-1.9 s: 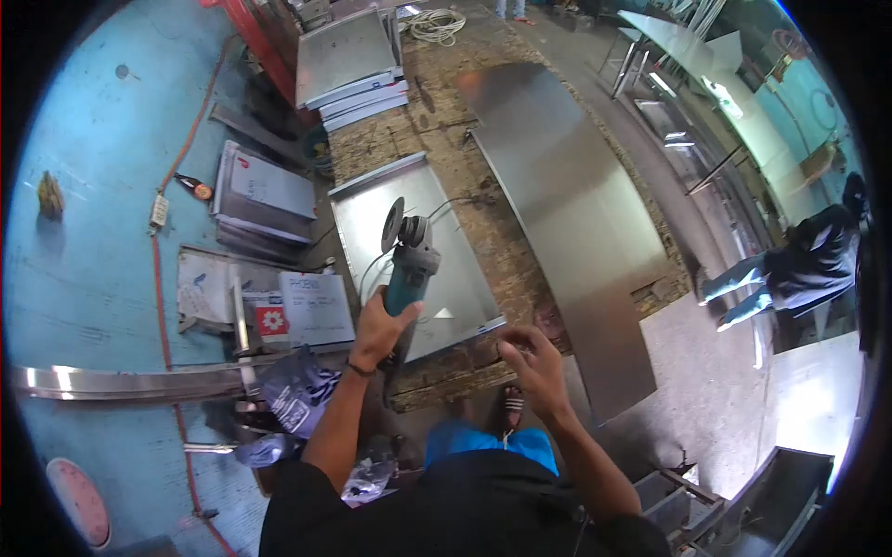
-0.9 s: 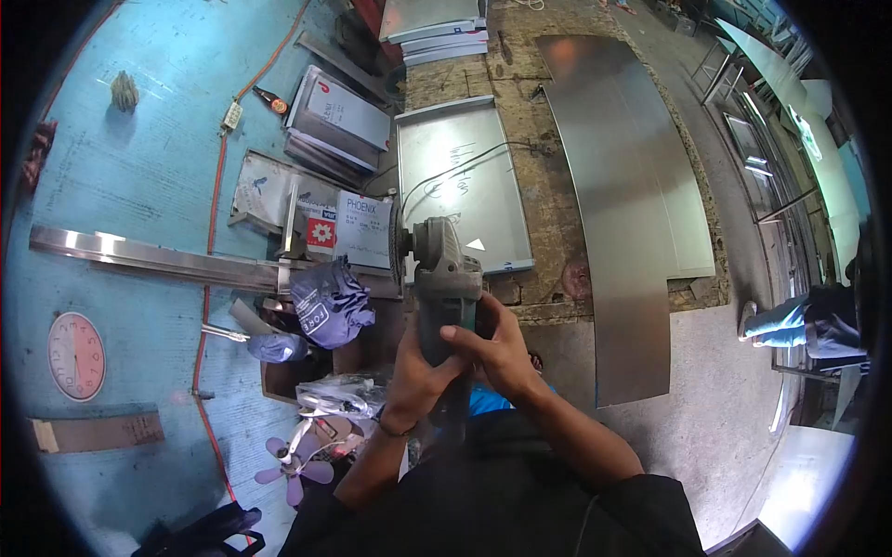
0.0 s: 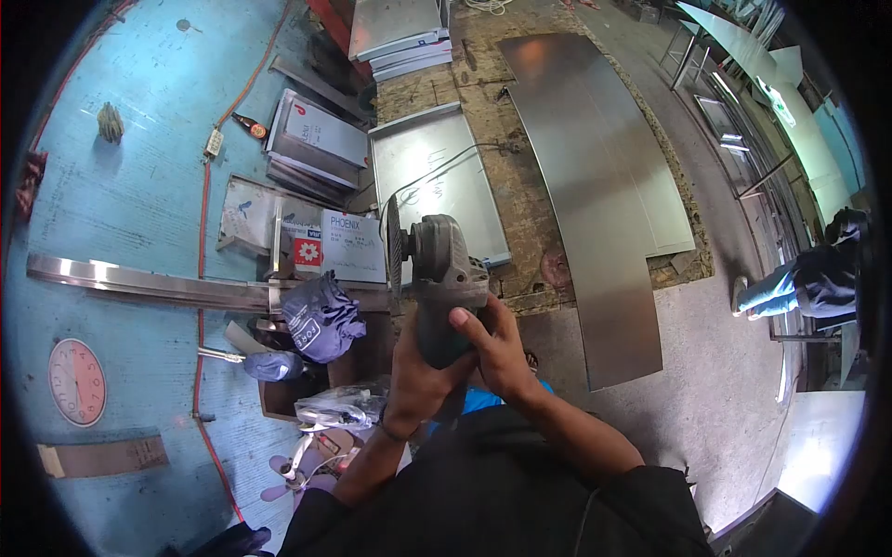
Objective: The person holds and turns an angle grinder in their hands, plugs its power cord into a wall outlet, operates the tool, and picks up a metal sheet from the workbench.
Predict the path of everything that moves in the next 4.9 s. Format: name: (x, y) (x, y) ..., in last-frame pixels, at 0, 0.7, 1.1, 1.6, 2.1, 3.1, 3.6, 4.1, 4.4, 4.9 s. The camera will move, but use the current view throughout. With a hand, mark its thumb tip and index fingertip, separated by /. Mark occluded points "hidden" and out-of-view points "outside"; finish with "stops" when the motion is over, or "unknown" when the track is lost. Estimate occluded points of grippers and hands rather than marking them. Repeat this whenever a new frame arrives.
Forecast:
green angle grinder: (449, 292) (457, 301) (462, 307) (455, 290) (444, 277) (452, 287) (460, 295) (486, 277) (499, 277) (497, 287)
black power cord with plug: (429, 171) (433, 171) (433, 175) (455, 168) (477, 164) (487, 160) (490, 162) (528, 154) (551, 157) (549, 160)
left hand: (477, 350)/(447, 305) (489, 367)/(457, 317) (492, 371)/(462, 323) (471, 352)/(456, 309) (403, 313)/(439, 273) (383, 331)/(460, 285) (431, 321)/(465, 281) (509, 374)/(435, 313) (517, 358)/(457, 306) (515, 372)/(457, 329)
right hand: (456, 310)/(447, 290) (454, 338)/(462, 297) (463, 342)/(459, 307) (476, 347)/(469, 291) (430, 373)/(465, 283) (442, 395)/(465, 300) (448, 395)/(471, 304) (511, 402)/(484, 304) (526, 375)/(491, 300) (521, 381)/(488, 303)

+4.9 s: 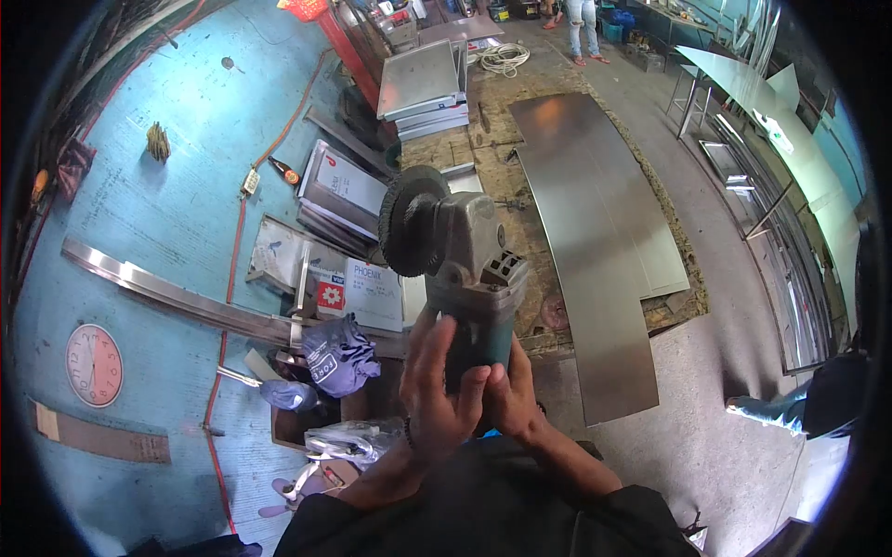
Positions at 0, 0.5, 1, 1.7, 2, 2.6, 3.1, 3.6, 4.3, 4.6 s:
green angle grinder: (474, 299) (472, 305) (472, 305) (472, 316) (478, 313) (476, 315) (476, 315) (487, 310) (498, 320) (506, 328)
black power cord with plug: (511, 205) (504, 205) (496, 205) (485, 206) (492, 207) (489, 208) (489, 207) (398, 257) (417, 249) (425, 244)
left hand: (487, 365)/(440, 323) (479, 346)/(449, 323) (464, 331)/(447, 325) (469, 353)/(480, 318) (464, 334)/(487, 311) (443, 316)/(487, 308) (466, 349)/(481, 318) (495, 376)/(490, 318) (520, 399)/(489, 352) (521, 404)/(489, 356)
right hand: (490, 370)/(474, 320) (485, 364)/(477, 314) (480, 369)/(474, 323) (486, 388)/(473, 324) (485, 380)/(478, 321) (478, 381)/(480, 317) (484, 382)/(479, 318) (501, 371)/(485, 324) (500, 347)/(529, 269) (504, 351)/(544, 283)

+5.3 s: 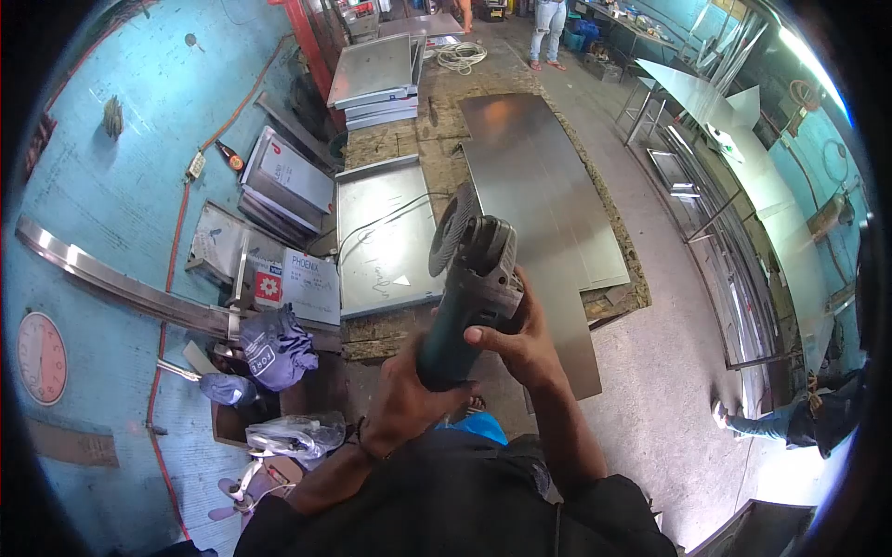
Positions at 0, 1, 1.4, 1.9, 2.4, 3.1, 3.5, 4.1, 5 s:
green angle grinder: (466, 302) (476, 296) (476, 300) (478, 303) (466, 303) (465, 314) (464, 321) stops
black power cord with plug: (381, 221) (366, 226) (350, 238) (360, 236) (361, 240) (378, 240) (390, 235) stops
left hand: (478, 390)/(445, 337) (486, 364)/(451, 316) (464, 313)/(462, 319) (453, 319)/(456, 331) (471, 331)/(470, 333) (470, 354)/(461, 320) (467, 366)/(459, 346) (465, 364)/(455, 332) (466, 356)/(461, 334)
right hand: (468, 333)/(490, 260) (495, 288)/(492, 253) (518, 254)/(475, 266) (515, 274)/(488, 270) (498, 282)/(484, 265) (493, 287)/(476, 279) (487, 303)/(510, 266) (488, 294)/(503, 267) (471, 291)/(479, 266)

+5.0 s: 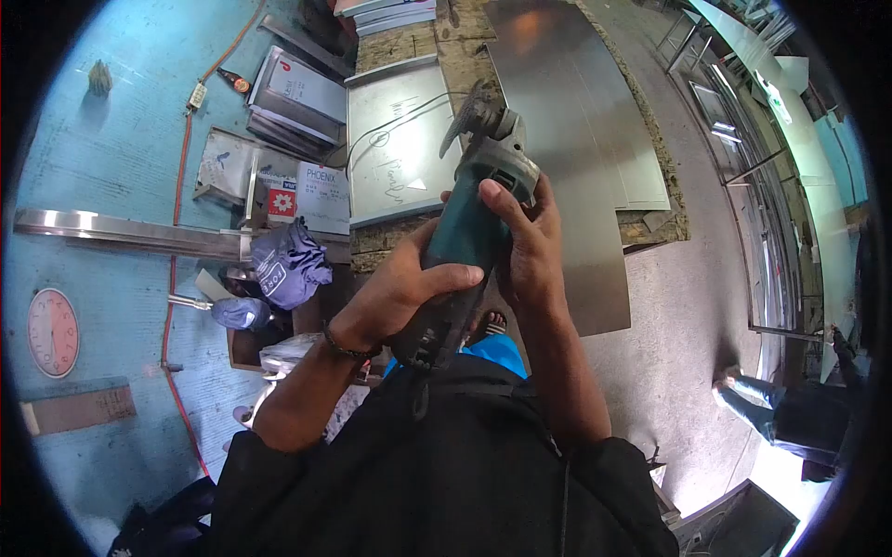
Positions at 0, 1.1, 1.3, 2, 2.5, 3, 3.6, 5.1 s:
green angle grinder: (471, 224) (475, 214) (473, 215) (418, 174) (411, 169) (416, 169) (441, 180) (288, 176)
black power cord with plug: (387, 124) (394, 123) (395, 127) (380, 364) (390, 365) (398, 364) (365, 130) (260, 138)
left hand: (478, 272)/(475, 243) (480, 261)/(479, 229) (480, 258)/(479, 233) (433, 221)/(433, 194) (427, 213)/(422, 188) (432, 211)/(427, 187) (450, 242)/(436, 203) (269, 238)/(286, 208)
right hand: (487, 189)/(501, 162) (516, 165)/(506, 157) (523, 165)/(502, 158) (405, 363)/(415, 323) (410, 347)/(409, 310) (411, 347)/(414, 305) (487, 196)/(482, 176) (282, 192)/(282, 170)

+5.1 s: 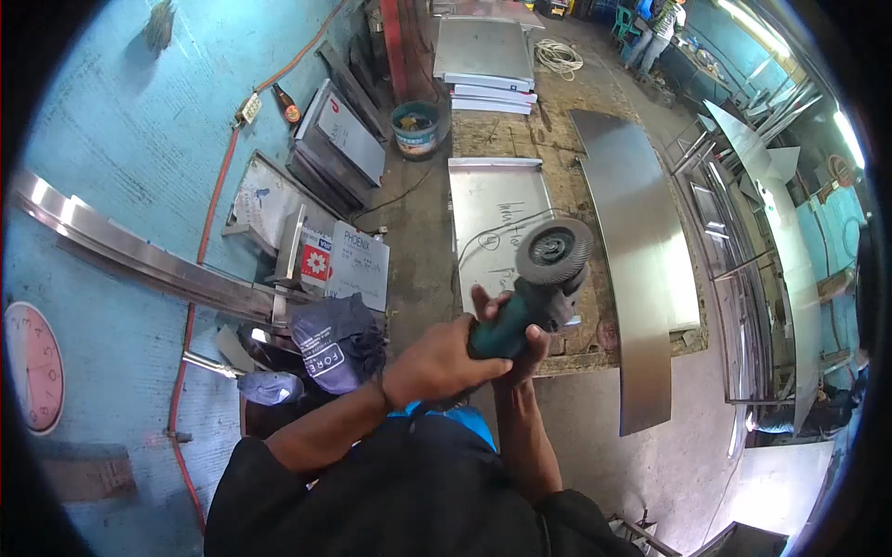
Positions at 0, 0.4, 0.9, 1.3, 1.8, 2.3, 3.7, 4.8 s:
green angle grinder: (523, 309) (566, 324) (534, 257) (565, 249) (635, 445) (565, 358) (547, 115) (502, 80)
black power cord with plug: (474, 242) (488, 223) (477, 178) (455, 177) (413, 312) (476, 233) hidden (324, 166)
left hand: (502, 378)/(485, 333) (539, 375)/(512, 318) (492, 289)/(500, 250) (451, 225)/(468, 255) (409, 289)/(394, 302) (485, 245)/(481, 246) (430, 202)/(453, 176) (256, 115)/(263, 117)
right hand: (530, 331)/(503, 294) (578, 343)/(562, 291) (530, 248)/(544, 233) (585, 248)/(595, 223) (679, 484)/(713, 427) (606, 398)/(626, 355) (492, 150)/(501, 126) (504, 74)/(502, 78)

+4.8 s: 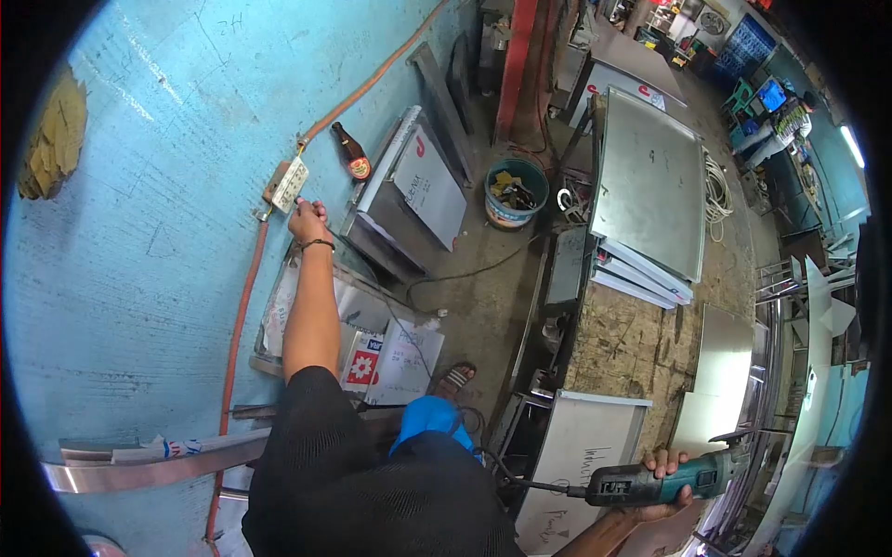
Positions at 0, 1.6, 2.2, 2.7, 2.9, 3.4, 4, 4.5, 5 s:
green angle grinder: (680, 480) (662, 474) (671, 493) (670, 501) (670, 501) (670, 497) (655, 507) (653, 548) outside
black power cord with plug: (397, 317) hidden (378, 290) (380, 293) (379, 291) (378, 289) (409, 313) stops
left hand: (299, 197)/(311, 202) (302, 205)/(300, 198) (291, 178)/(293, 178) (290, 178)/(296, 180) (289, 177)/(297, 176) (285, 183)/(299, 183) (591, 486)/(631, 464) outside/(666, 555) outside
right hand: (687, 488)/(685, 457) (674, 477)/(668, 457) (675, 503)/(675, 472) (676, 513)/(676, 482) (676, 513)/(676, 482) (674, 509)/(674, 478) (656, 520)/(659, 489) (627, 555)/(641, 520) outside/(619, 546)

